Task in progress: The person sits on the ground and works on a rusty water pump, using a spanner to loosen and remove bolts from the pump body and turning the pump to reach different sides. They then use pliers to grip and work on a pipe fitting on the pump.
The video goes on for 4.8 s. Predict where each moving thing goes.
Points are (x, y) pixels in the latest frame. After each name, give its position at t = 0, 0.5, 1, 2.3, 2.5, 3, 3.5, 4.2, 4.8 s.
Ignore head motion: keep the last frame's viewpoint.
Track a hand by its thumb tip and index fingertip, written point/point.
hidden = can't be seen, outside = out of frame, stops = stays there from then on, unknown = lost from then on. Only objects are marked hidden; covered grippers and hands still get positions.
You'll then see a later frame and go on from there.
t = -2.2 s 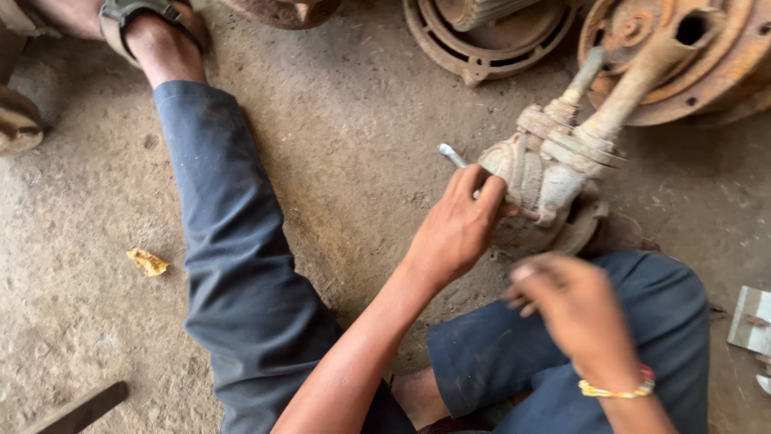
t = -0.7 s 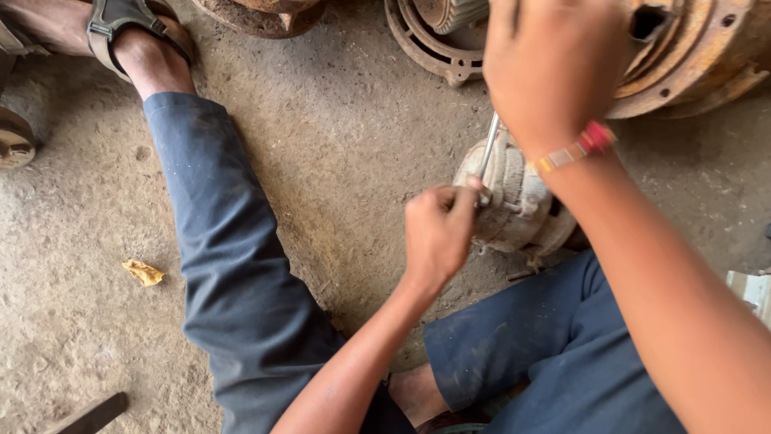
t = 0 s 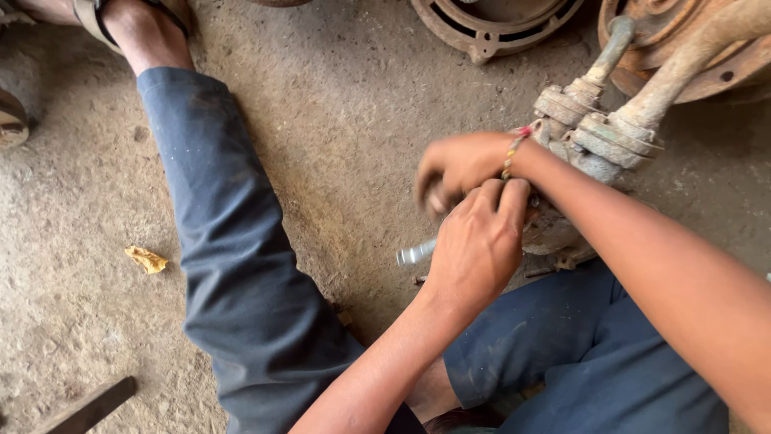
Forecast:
steel ring spanner: (426, 248) (476, 317) (552, 99) (482, 235) (495, 253) (482, 160) (447, 241) (469, 168) (463, 288)
left hand: (515, 213)/(520, 186) (520, 188)/(501, 192) (493, 172)/(497, 193) (491, 255)/(451, 202) (450, 200)/(465, 165) (506, 118)/(497, 101) (428, 238)/(425, 243) (496, 103)/(470, 82) (481, 257)/(443, 220)
right hand: (435, 199)/(422, 196) (506, 324)/(523, 253) (535, 85)/(554, 110) (520, 227)/(518, 235) (522, 224)/(515, 234) (521, 215)/(517, 240) (519, 214)/(517, 241) (521, 215)/(518, 241) (519, 243)/(512, 239)

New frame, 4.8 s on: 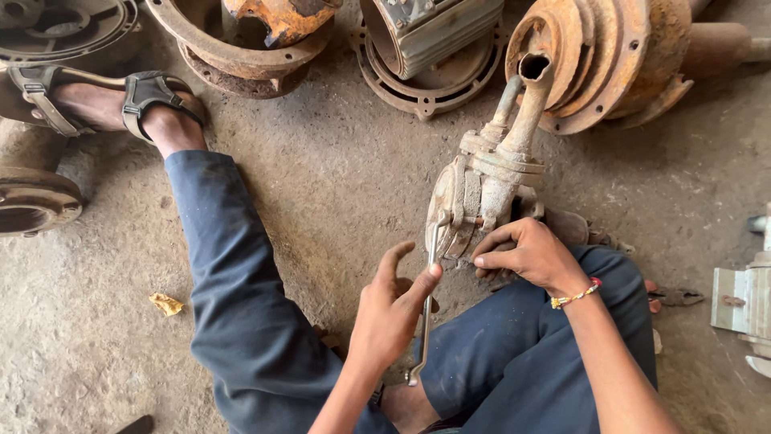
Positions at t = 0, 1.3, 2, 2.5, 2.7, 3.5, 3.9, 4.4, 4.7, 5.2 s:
steel ring spanner: (428, 301) (428, 215) (425, 255) (442, 199) (429, 204) (430, 278) (436, 187) (422, 245) (414, 278) (402, 328)
rusty bolt: (470, 221) (470, 221) (470, 221) (470, 221) (470, 221) (470, 221) hidden hidden hidden (419, 269)
left hand: (435, 271)/(409, 247) (416, 199)/(424, 197) (398, 234)/(414, 206) (460, 155)/(448, 160) (435, 183)/(434, 198) (347, 251)/(407, 231) (462, 188)/(454, 184) (399, 211)/(403, 189) unknown
right hand: (480, 261)/(476, 260) (482, 254)/(480, 255) (475, 248)/(472, 251) (481, 252)/(479, 255) (484, 253)/(483, 256) (478, 248)/(476, 250) (476, 249)/(476, 250) (450, 250)/(458, 241) (527, 246)/(531, 238) (461, 251)/(458, 254)

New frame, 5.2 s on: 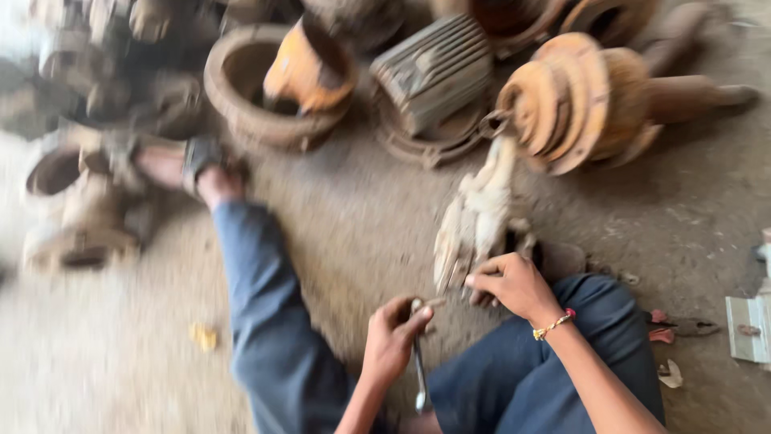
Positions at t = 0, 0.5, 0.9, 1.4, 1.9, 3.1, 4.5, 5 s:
steel ring spanner: (418, 362) (419, 362) (420, 355) (474, 296) (526, 287) (468, 350) (566, 241) (527, 264)
rusty bolt: (431, 303) (429, 311) (428, 309) hidden hidden (420, 342) stops
left hand: (425, 315)/(423, 310) (435, 316)/(431, 313) (421, 304)/(421, 302) (415, 320)/(410, 322) (427, 317)/(425, 313) (361, 270)/(360, 274) (326, 271)/(341, 272) (313, 271)/(335, 270)
right hand: (471, 285)/(469, 289) (445, 331)/(430, 313) (438, 334)/(416, 309) (496, 244)/(480, 233) (565, 210)/(550, 215) (465, 298)/(461, 316) (526, 322)/(524, 321) (509, 319)/(499, 326)

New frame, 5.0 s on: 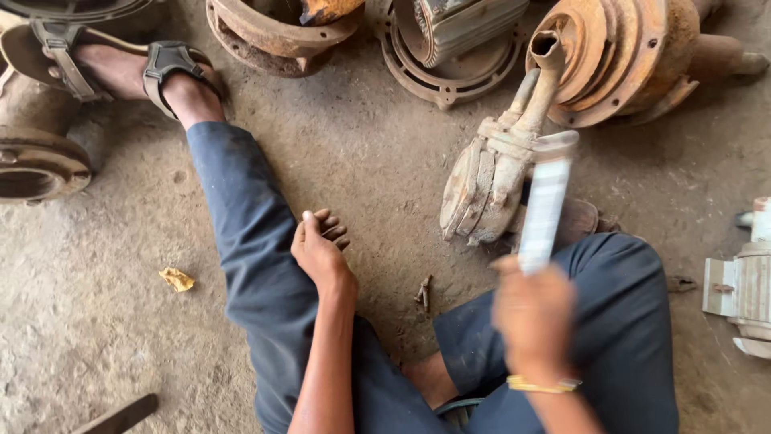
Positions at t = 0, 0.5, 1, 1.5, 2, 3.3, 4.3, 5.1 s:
steel ring spanner: (542, 217) (559, 197) (561, 195) (560, 199) (629, 206) (383, 247) (525, 364) hidden
red-handled pliers: (679, 285) (679, 285) (679, 285) (679, 285) (679, 285) (679, 285) (679, 285) (666, 310)
left hand: (304, 213)/(328, 213) (294, 214)/(319, 212) (295, 213)/(321, 211) (297, 214)/(323, 212) (298, 215)/(325, 211) (368, 229)/(378, 224) unknown
right hand: (519, 272)/(505, 278) (527, 259)/(524, 306) (503, 252)/(502, 280) (494, 243)/(495, 282) (539, 239)/(539, 274) (384, 295)/(393, 305) (521, 362)/(517, 370) (616, 299)/(649, 289)

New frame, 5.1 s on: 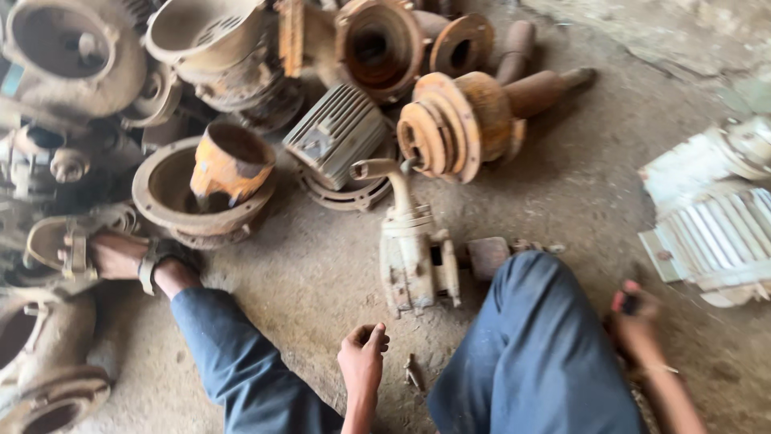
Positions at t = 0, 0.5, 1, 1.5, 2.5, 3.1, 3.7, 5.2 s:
red-handled pliers: (629, 295) (492, 283) (457, 304) (401, 340) (440, 307) (447, 321) (435, 320) (406, 277)
left hand: (380, 323)/(383, 329) (359, 310)/(369, 314) (346, 312)/(358, 314) (338, 314)/(351, 317) (339, 314)/(351, 316) (345, 312)/(357, 316) (352, 307)/(364, 312) (357, 316)/(367, 322)
right hand: (609, 298)/(630, 276) (513, 336)/(521, 317) (476, 363)/(486, 350) (455, 383)/(467, 366) (473, 378)/(478, 354) (487, 389)/(492, 372) (486, 348)/(501, 326) (477, 261)/(504, 248)

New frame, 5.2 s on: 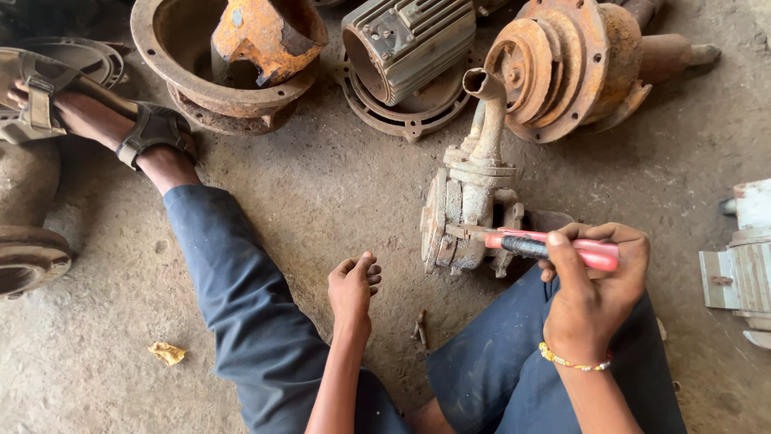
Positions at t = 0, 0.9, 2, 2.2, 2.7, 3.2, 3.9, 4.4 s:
red-handled pliers: (524, 244) (547, 240) (525, 244) (539, 247) (514, 260) (447, 295) (492, 281) (500, 253)
grey water pump with pipes: (470, 211) (470, 211) (470, 211) (470, 211) (470, 211) (470, 211) (470, 211) (451, 203)
left hand: (367, 254)/(375, 262) (378, 261)/(383, 270) (381, 255)/(386, 265) (380, 254)/(385, 264) (374, 256)/(378, 264) (416, 276)/(448, 290) (469, 251)/(455, 281) (469, 73)/(444, 93)
right hand: (555, 237)/(594, 233) (577, 236)/(600, 247) (547, 240)/(581, 245) (564, 247)/(596, 252) (520, 282)/(557, 260) (432, 359)/(479, 299) (486, 306)/(471, 305) (513, 270)/(482, 262)

